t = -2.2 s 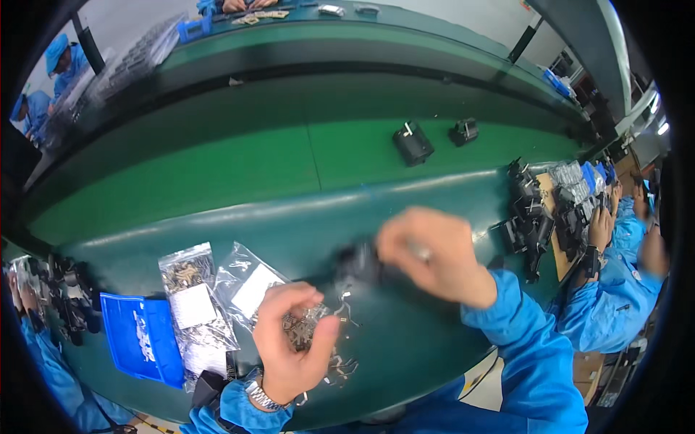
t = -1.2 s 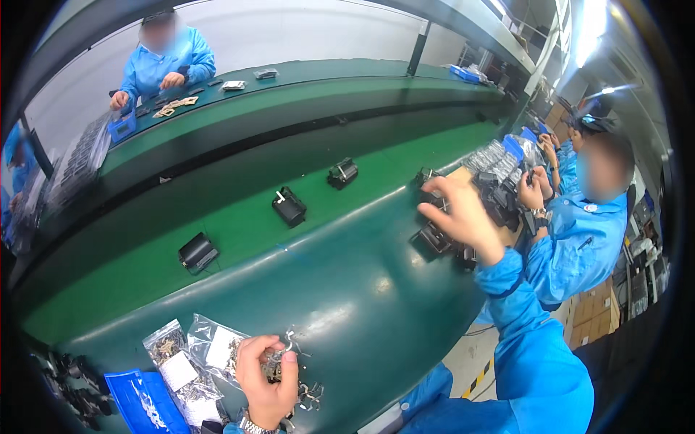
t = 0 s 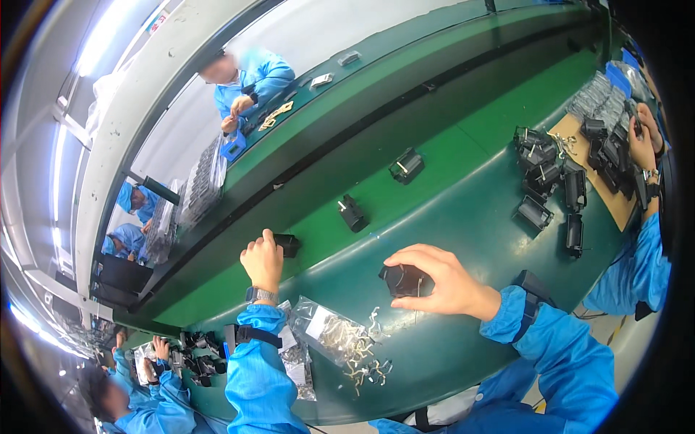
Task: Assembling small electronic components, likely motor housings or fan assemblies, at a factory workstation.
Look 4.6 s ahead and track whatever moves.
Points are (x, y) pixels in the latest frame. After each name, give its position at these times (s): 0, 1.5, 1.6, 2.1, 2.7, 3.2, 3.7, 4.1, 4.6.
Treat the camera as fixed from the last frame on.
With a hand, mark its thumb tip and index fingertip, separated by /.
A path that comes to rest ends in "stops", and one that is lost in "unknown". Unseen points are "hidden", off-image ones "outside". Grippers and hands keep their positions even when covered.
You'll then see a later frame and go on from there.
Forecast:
black plastic housing: (283, 245) (247, 273) stops
black plastic housing: (407, 281) (382, 315) (386, 320) (407, 322) (415, 324) (413, 322) (423, 330) (419, 337) (419, 337)
left hand: (275, 247)/(267, 241) (365, 328)/(361, 324) (367, 331)/(361, 325) (359, 340)/(357, 335) (353, 333)/(352, 330) (389, 369)/(388, 354) (374, 383)/(369, 374) (336, 353)/(333, 352) (372, 334)/(371, 333)
right hand: (395, 304)/(389, 264) (391, 320)/(374, 301) (399, 335)/(378, 315) (419, 344)/(410, 337) (426, 336)/(406, 318) (433, 326)/(409, 321) (423, 326)/(421, 312) (408, 334)/(410, 313) (394, 353)/(378, 332)

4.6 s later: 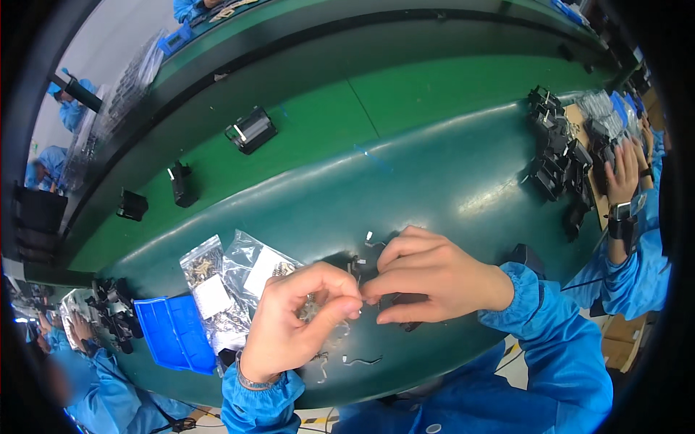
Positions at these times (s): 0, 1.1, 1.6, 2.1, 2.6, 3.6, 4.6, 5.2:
blue bin of white connectors: (176, 333) (176, 333) (176, 333) (176, 333) (176, 333) (176, 333) (176, 333) (260, 189)
short grey wire with connector: (357, 309) (387, 248) (385, 245) (388, 270) (386, 265) (375, 260) (399, 248) (390, 233)
short beige wire with connector: hidden hidden (351, 294) (375, 291) (380, 280) hidden hidden hidden
left hand: (356, 301)/(355, 300) (378, 311)/(385, 292) (341, 296)/(336, 285) (376, 292)/(368, 288) (378, 286)/(373, 272) (359, 280)/(354, 279) (156, 334)/(136, 314) (257, 253)/(229, 152)
right hand: (382, 326)/(362, 297) (395, 262)/(394, 259) (393, 269)/(392, 262) (386, 294)/(390, 282) (388, 284)/(391, 272) (388, 281)/(392, 269) (411, 271)/(415, 262) (407, 255)/(408, 245)

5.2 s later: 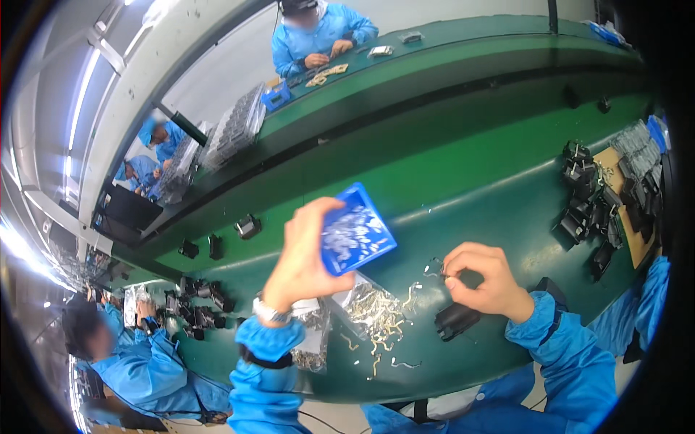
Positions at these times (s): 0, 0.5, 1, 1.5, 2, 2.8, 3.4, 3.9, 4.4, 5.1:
blue bin of white connectors: (352, 231) (343, 257) stops
short grey wire with connector: (435, 266) (430, 277) (429, 269) (423, 305) hidden hidden hidden hidden hidden hidden
short beige wire with connector: hidden hidden hidden hidden hidden hidden (471, 342) (470, 342) (458, 338) (447, 335)
left hand: (344, 273)/(335, 204) (331, 291)/(333, 229) (414, 305)/(412, 283) (425, 318)/(422, 306) (435, 326)/(428, 307) (439, 328)/(431, 304) (443, 351)/(456, 307) (443, 350)/(456, 308) (445, 351)/(455, 308) (436, 346)/(437, 307)
right hand: (447, 282)/(447, 275) (439, 291)/(444, 284) (441, 294)/(446, 287) (434, 316)/(438, 306) (442, 309)/(442, 300) (444, 328)/(447, 318) (482, 337)/(487, 336) (485, 340)/(487, 340) (472, 340)/(471, 341) (459, 344)/(457, 342)

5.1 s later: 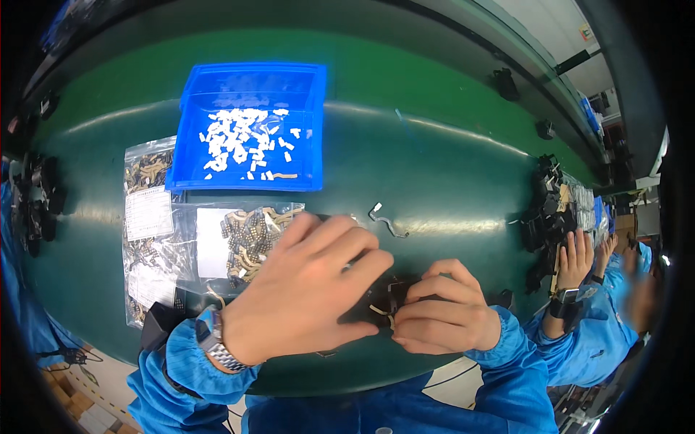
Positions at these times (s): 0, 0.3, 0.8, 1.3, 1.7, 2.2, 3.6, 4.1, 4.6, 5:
black plastic housing: (396, 296) (396, 298) (394, 304) (403, 303) (408, 316) (406, 313) (410, 289) stops
left hand: (362, 324)/(383, 273) (357, 321)/(367, 310) (352, 321)/(359, 317) (346, 312)/(355, 310) (355, 311)/(364, 306) (351, 306)/(351, 305) (364, 300)/(368, 286) (360, 293)/(361, 291) (373, 311)/(366, 309) (368, 312)/(364, 312)
right hand: (395, 328)/(399, 328) (390, 330)/(397, 326) (397, 340)/(416, 302) (396, 329)/(399, 273) (399, 330)/(397, 287) (402, 328)/(397, 288) (413, 313)/(405, 262) (415, 316)/(401, 266) (422, 321)/(413, 294) (392, 336)/(396, 316)

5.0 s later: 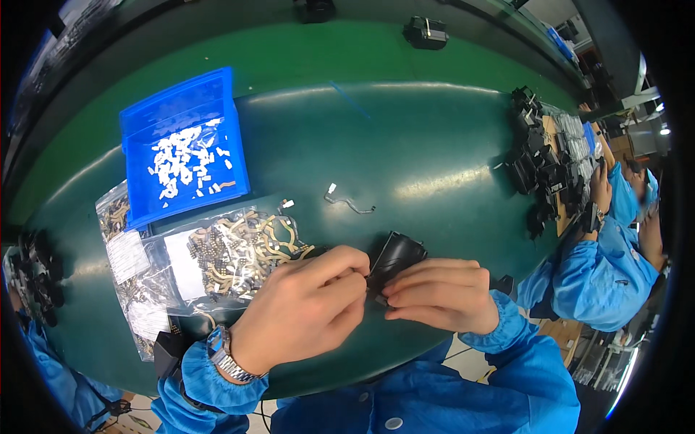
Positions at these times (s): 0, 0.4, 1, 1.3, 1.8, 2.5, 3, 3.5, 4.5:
black plastic housing: (395, 264) (394, 269) (387, 269) (388, 274) (385, 272) (441, 288) (413, 320) (395, 9) (306, 9)
short grey wire with connector: hidden hidden hidden hidden hidden (414, 292) (383, 306) hidden hidden
short beige wire with connector: hidden hidden hidden hidden hidden (388, 269) (372, 283) (349, 233) (352, 245)
left hand: (356, 298)/(349, 299) (354, 295)/(349, 295) (365, 323)/(370, 304) (367, 325)/(373, 310) (371, 321)/(370, 310) (365, 279)/(374, 240) (358, 277)/(358, 271) (313, 228)/(309, 223) (319, 237)/(317, 234)
right hand: (389, 317)/(387, 297) (387, 318)/(390, 304) (395, 324)/(391, 307) (396, 326)/(395, 310) (406, 313)/(402, 304) (435, 261)/(448, 254) (406, 277)/(411, 268) (409, 17)/(407, 22) (288, 88)/(300, 59)

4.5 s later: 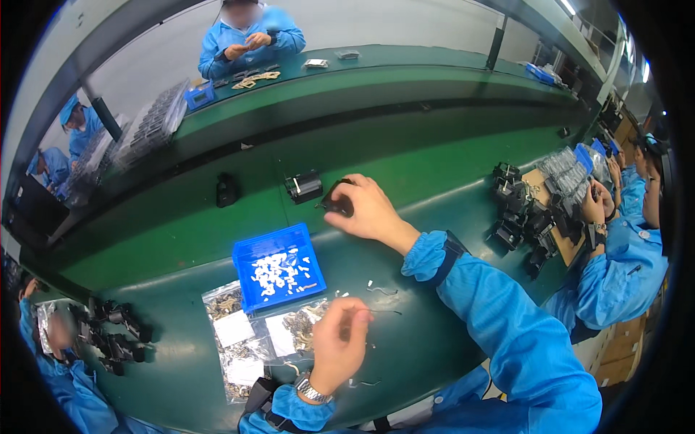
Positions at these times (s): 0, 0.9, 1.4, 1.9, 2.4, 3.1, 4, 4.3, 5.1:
black plastic housing: (339, 199) (331, 178) stops
black plastic housing: (506, 235) (506, 235) (506, 235) (500, 238) (442, 297) (396, 329) (400, 327) (400, 327) hidden
short beige wire with connector: (383, 311) (390, 315) (378, 316) (375, 317) (371, 313) (377, 318) (387, 325) (393, 335) (399, 346)
left hand: (363, 310)/(362, 309) (372, 314)/(369, 312) (360, 316)/(355, 312) (355, 317)/(349, 315) (348, 319)/(342, 314) (353, 325)/(348, 320) (383, 334)/(380, 323) (385, 342)/(384, 332) (397, 351)/(392, 343)
right hand: (330, 219)/(335, 197) (332, 151)/(345, 166) (481, 203)/(485, 183) (492, 256)/(496, 243) (443, 313)/(436, 295) (399, 334)/(403, 306) (389, 329)/(391, 316) (394, 339)/(393, 328) (398, 347)/(397, 333)

